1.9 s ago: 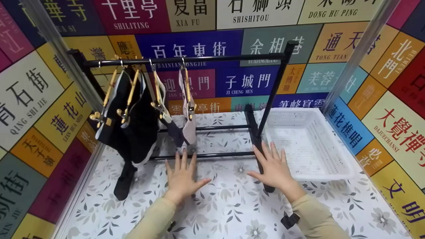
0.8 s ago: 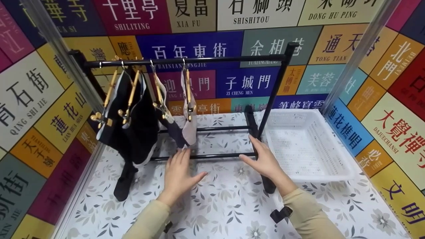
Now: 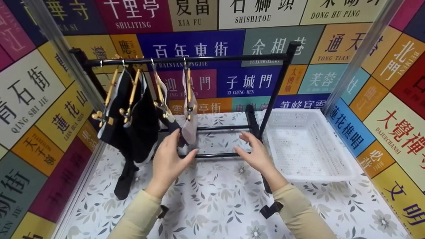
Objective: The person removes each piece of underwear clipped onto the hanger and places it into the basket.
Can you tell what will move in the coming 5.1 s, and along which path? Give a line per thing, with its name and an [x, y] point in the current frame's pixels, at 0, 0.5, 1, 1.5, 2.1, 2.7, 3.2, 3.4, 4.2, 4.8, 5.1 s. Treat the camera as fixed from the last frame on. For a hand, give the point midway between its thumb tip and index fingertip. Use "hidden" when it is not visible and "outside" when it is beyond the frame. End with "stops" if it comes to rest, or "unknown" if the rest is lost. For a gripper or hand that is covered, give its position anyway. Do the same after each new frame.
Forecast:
pink underwear with navy trim: [190, 126] [190, 126] [190, 126] [190, 126] [195, 122] [201, 113] [203, 114] [205, 113] [213, 114] [218, 135] [223, 144]
wooden clip hanger: [189, 89] [189, 89] [189, 89] [189, 89] [189, 88] [195, 87] [198, 87] [200, 86] [206, 89] [215, 109] [221, 119]
left hand: [192, 137] [193, 121] [193, 107] [196, 100] [196, 98] [189, 99] [187, 97] [187, 96] [188, 100] [194, 116] [200, 123]
right hand: [242, 136] [237, 135] [233, 135] [230, 137] [224, 133] [231, 119] [243, 106] [247, 101] [259, 92] [262, 97] [262, 104]

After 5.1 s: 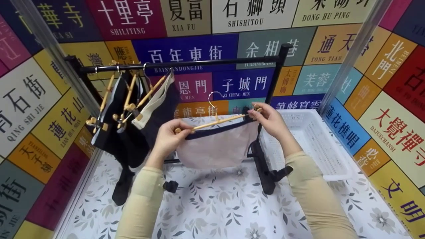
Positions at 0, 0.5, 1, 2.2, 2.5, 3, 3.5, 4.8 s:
pink underwear with navy trim: [216, 146] [219, 154] [223, 162] [224, 174] [225, 175] [225, 173] [221, 178] [221, 181]
wooden clip hanger: [217, 122] [220, 132] [222, 140] [222, 154] [222, 155] [222, 149] [224, 150] [227, 155]
left hand: [196, 127] [198, 134] [200, 142] [200, 152] [201, 153] [201, 149] [201, 149] [205, 153]
right hand: [257, 106] [260, 122] [263, 131] [263, 146] [262, 146] [264, 139] [264, 140] [249, 150]

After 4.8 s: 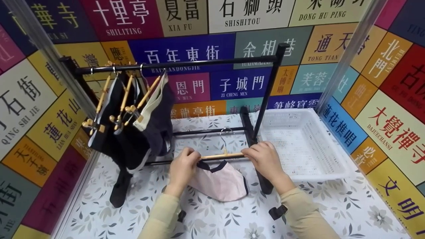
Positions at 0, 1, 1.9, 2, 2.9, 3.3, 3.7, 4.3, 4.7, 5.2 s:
left hand: [203, 153] [200, 154] [201, 152] [201, 151] [202, 152] [203, 152] [207, 151] [213, 155] [213, 157] [211, 160]

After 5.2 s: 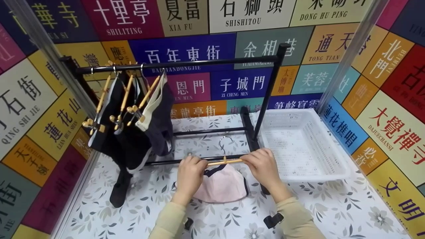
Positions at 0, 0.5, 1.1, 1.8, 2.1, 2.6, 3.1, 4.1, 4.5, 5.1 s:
pink underwear with navy trim: [220, 185] [220, 185] [220, 185] [220, 185] [220, 185] [220, 185] [206, 184] stops
wooden clip hanger: [224, 161] [225, 162] [216, 160] [202, 160] [201, 159] [200, 158] [196, 158] stops
left hand: [211, 160] [211, 161] [202, 160] [190, 161] [189, 162] [187, 161] stops
right hand: [246, 156] [245, 157] [241, 160] [231, 174] [224, 179] [215, 182] [214, 185] [218, 184] [222, 184] [225, 182]

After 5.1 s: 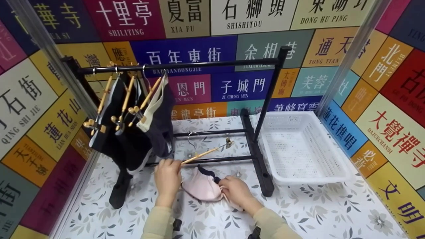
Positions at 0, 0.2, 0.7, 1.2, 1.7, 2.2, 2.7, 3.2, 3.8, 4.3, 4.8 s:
pink underwear with navy trim: [207, 187] [211, 185] [232, 172] [248, 159] [271, 149] [288, 142] [297, 140] [303, 146] [301, 151] [302, 162] [302, 162]
wooden clip hanger: [197, 157] [198, 156] [199, 153] [202, 144] [202, 139] [203, 134] [202, 124] [200, 117] [201, 111] [204, 103] [202, 95]
left hand: [185, 160] [185, 160] [186, 156] [188, 147] [188, 141] [188, 135] [186, 128] [184, 120] [185, 114] [185, 107] [184, 99]
right hand: [225, 184] [228, 180] [242, 163] [261, 150] [285, 141] [306, 136] [319, 136] [322, 139] [318, 143] [312, 146] [305, 150]

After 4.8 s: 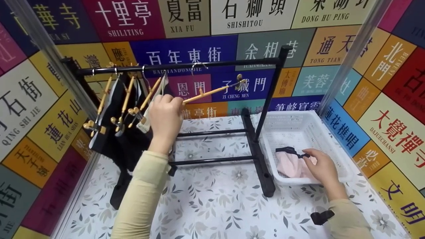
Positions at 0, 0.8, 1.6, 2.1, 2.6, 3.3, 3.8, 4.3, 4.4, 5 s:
wooden clip hanger: [202, 96] [203, 88] [209, 88] stops
left hand: [184, 99] [185, 92] [192, 92] [193, 98] [198, 96] [191, 96] [174, 94] [161, 94] [159, 95] [152, 99]
right hand: [307, 151] [296, 151] [279, 146] [267, 146] [256, 145] [247, 146] [240, 151] [234, 156] [233, 157] [227, 161]

